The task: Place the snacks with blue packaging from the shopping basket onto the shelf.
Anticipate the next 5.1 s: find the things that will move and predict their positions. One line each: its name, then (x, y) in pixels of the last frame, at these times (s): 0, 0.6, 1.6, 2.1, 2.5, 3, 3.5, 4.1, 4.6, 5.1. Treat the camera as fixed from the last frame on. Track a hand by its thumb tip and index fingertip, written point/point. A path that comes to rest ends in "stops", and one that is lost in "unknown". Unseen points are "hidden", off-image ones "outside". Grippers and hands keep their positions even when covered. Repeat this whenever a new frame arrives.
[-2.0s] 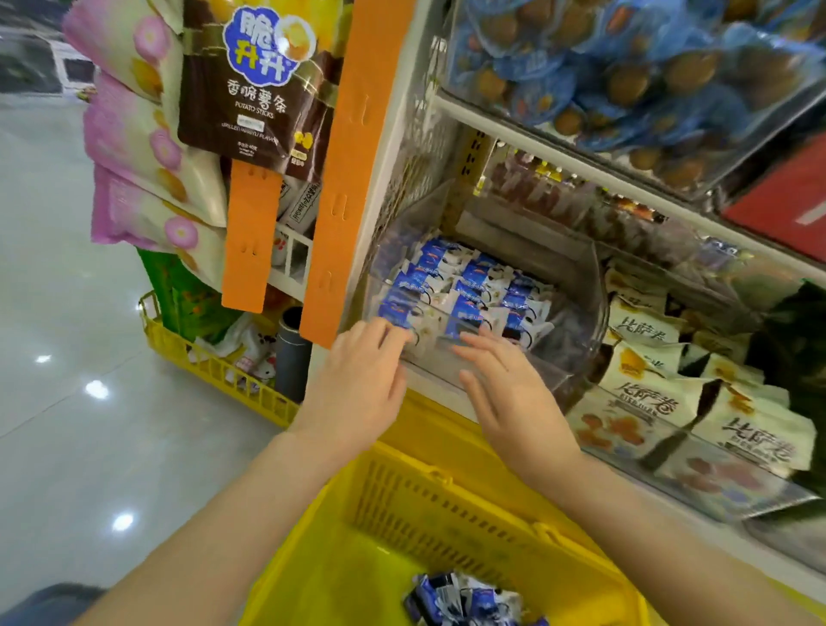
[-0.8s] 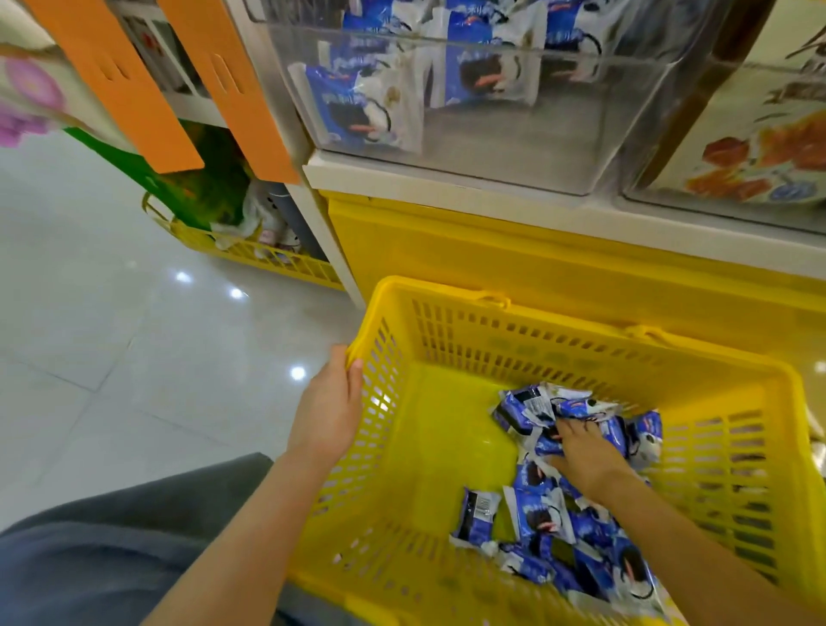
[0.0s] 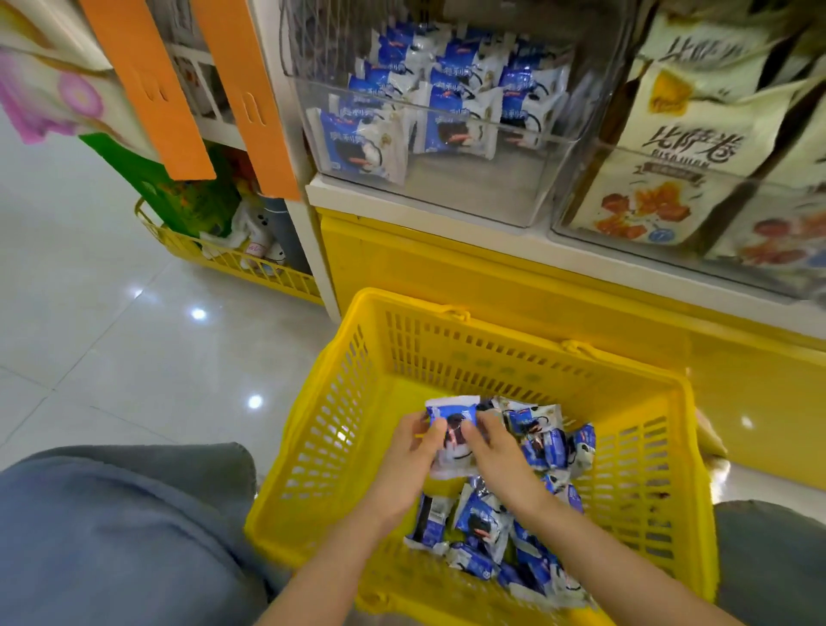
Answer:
blue and white Oreo packet: (453, 434) (432, 466) (439, 425) (428, 308) (401, 220) (363, 171) (363, 154) (400, 172) (486, 46) (454, 155)
blue and white Oreo packet: hidden (521, 502) (463, 417) (467, 336) (459, 238) (484, 83) (461, 133) (458, 107) stops
left hand: (446, 422)/(443, 414) (436, 448)/(440, 442) (418, 378)/(467, 378) (444, 288)/(463, 276) (413, 201)/(410, 179) (354, 144)/(343, 133) (358, 137)/(338, 112) (401, 168)/(395, 127) (385, 92)/(387, 37) (386, 108)/(392, 61)
right hand: (459, 421)/(458, 433) (502, 513)/(513, 473) (467, 450)/(450, 399) (448, 334)/(454, 278) (424, 221)/(444, 215) (471, 78)/(496, 53) (451, 119)/(463, 103) (386, 181)/(396, 142) (489, 13)/outside (440, 88)/(447, 128)

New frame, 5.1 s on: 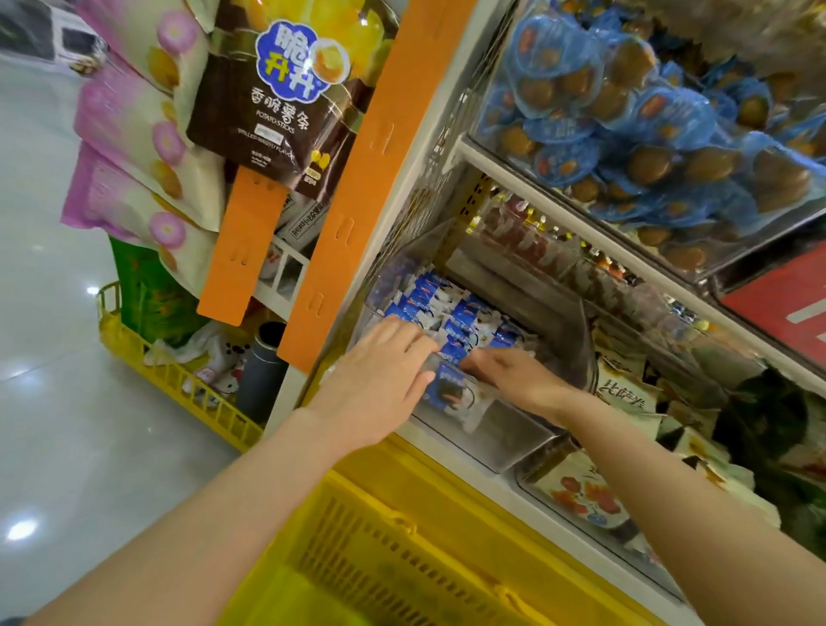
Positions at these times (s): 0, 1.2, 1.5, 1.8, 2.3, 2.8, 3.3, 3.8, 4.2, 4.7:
blue and white Oreo packet: hidden outside outside outside outside outside outside outside (418, 483) (412, 385)
blue and white Oreo packet: hidden outside outside outside outside outside outside outside (558, 456) (513, 370)
left hand: (437, 363)/(447, 331) (272, 534)/(263, 535) (275, 530)/(261, 538) (273, 531)/(261, 536) outside outside outside outside (429, 476)/(429, 444) (420, 384)/(420, 353)
right hand: (465, 351)/(456, 372) outside outside outside outside outside outside outside (561, 461)/(561, 431) (511, 371)/(519, 348)

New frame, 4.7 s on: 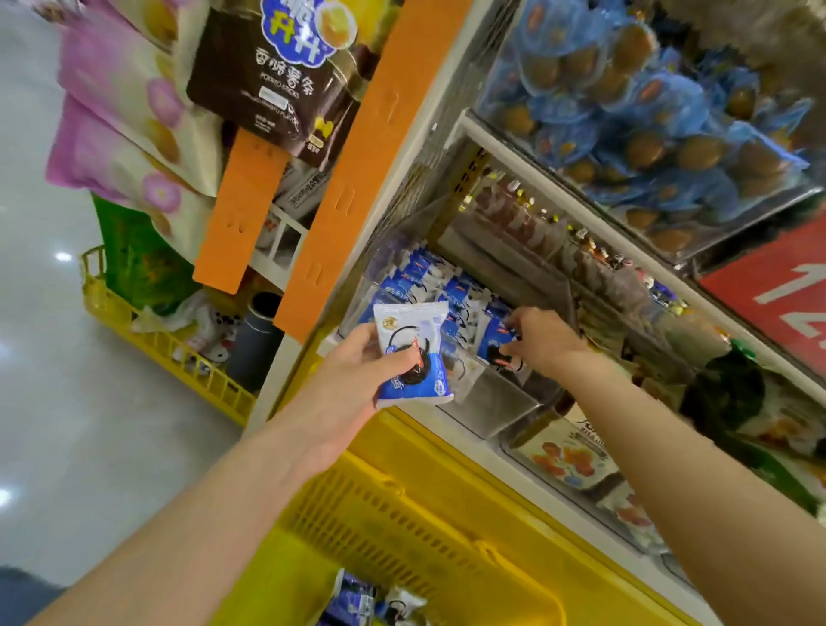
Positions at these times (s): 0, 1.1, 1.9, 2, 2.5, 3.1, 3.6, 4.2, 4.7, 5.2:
blue and white Oreo packet: (412, 352) (462, 443) (522, 329) (505, 342) (490, 363) (496, 383) stops
left hand: (420, 352)/(419, 324) (458, 425)/(460, 393) (480, 336)/(480, 311) (469, 343)/(469, 321) (462, 337)/(463, 339) (413, 432)/(419, 403) (261, 508)/(250, 509) (265, 505)/(252, 507) (370, 575)/(370, 533) outside/(357, 602)
right hand: (500, 345)/(508, 324) (455, 410)/(453, 395) (524, 334)/(535, 300) (506, 345)/(512, 316) (492, 366)/(483, 345) (505, 468)/(500, 434) outside/(405, 601) outside outside/(381, 607) (392, 605)/(398, 604)

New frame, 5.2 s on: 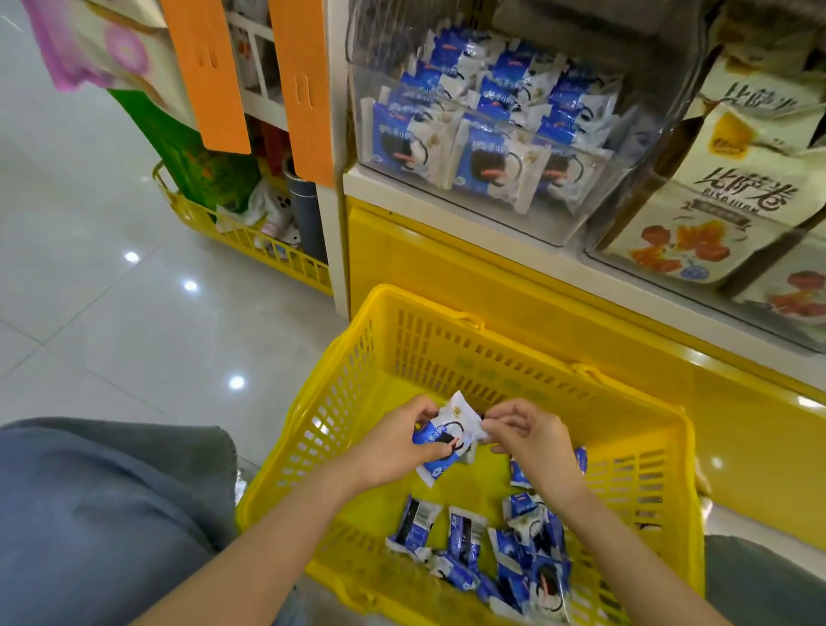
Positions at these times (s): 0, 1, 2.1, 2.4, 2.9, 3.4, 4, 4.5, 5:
blue and white Oreo packet: (448, 438) (407, 446) (467, 305) (407, 188) (366, 151) (374, 149) (469, 230) (624, 45) (559, 139)
blue and white Oreo packet: (465, 536) (471, 478) (501, 353) (509, 241) (521, 105) (496, 106) (501, 112) stops
left hand: (453, 445)/(443, 419) (416, 449)/(409, 436) (511, 338)/(501, 282) (473, 218)/(461, 170) (372, 112)/(376, 113) (375, 112)/(374, 107) (479, 238)/(463, 194) (540, 73)/(548, 11) (512, 114)/(519, 112)
right hand: (480, 422)/(484, 420) (464, 469)/(482, 464) (502, 349)/(516, 308) (492, 243)/(500, 204) (503, 97)/(513, 69) (476, 50)/(492, 89) (464, 219)/(453, 145) (633, 54)/(624, 8) (539, 134)/(537, 125)

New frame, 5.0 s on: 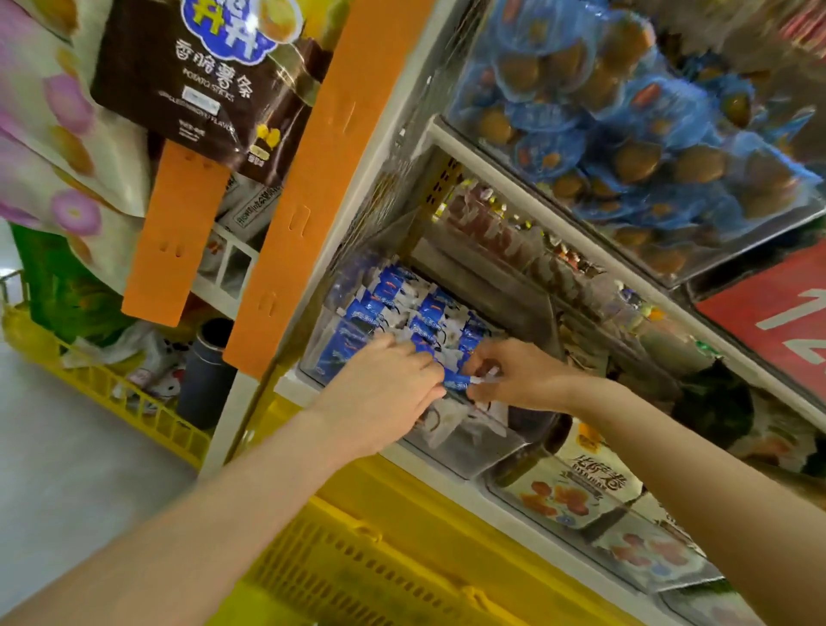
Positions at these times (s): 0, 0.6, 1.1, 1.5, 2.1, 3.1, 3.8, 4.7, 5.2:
blue and white Oreo packet: (474, 391) (466, 432) stops
left hand: (452, 384)/(450, 371) (440, 378)/(434, 363) (396, 480)/(405, 440) (238, 577)/(230, 530) (221, 570)/(203, 590) outside outside outside outside/(373, 622)
right hand: (462, 388)/(461, 381) (454, 373)/(457, 400) (482, 520)/(484, 475) outside outside outside outside outside outside

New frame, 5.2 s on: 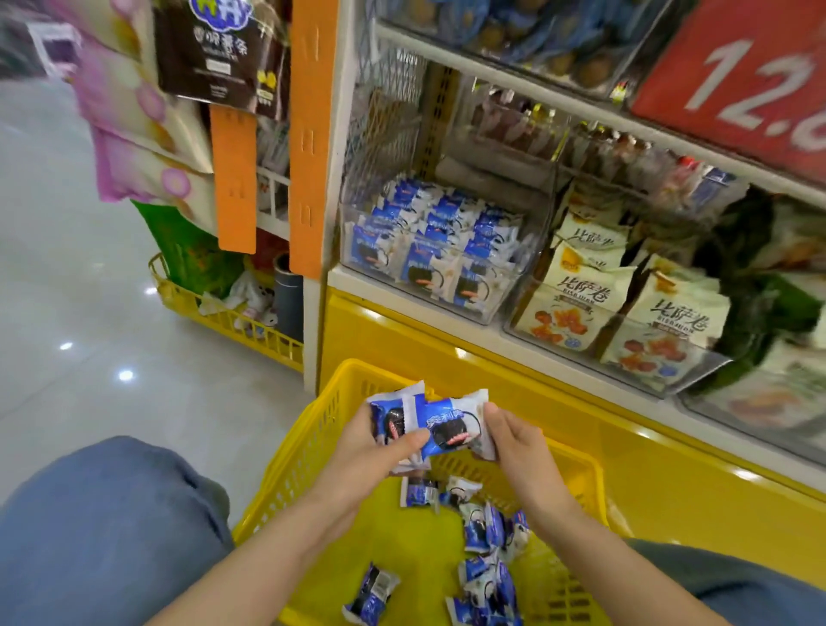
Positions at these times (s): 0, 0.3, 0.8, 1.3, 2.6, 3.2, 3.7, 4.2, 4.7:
blue and white Oreo packet: (394, 421) (390, 343) (350, 243) (349, 225) (412, 217) (428, 173) stops
blue and white Oreo packet: (452, 426) (448, 352) (430, 164) (423, 167) (415, 161) (415, 161) hidden hidden hidden
left hand: (426, 433)/(409, 401) (421, 361)/(400, 327) (362, 245)/(350, 223) (363, 229)/(349, 210) (402, 210)/(403, 212) (399, 181)/(389, 152) (391, 216)/(392, 228) (391, 218)/(397, 229) (401, 279)/(403, 251)
right hand: (482, 403)/(455, 419) (442, 359)/(449, 343) (434, 163)/(452, 184) (430, 167)/(440, 173) (425, 242)/(422, 225) (437, 170)/(439, 169) (434, 168)/(440, 154) (434, 154)/(441, 150) (469, 320)/(466, 284)

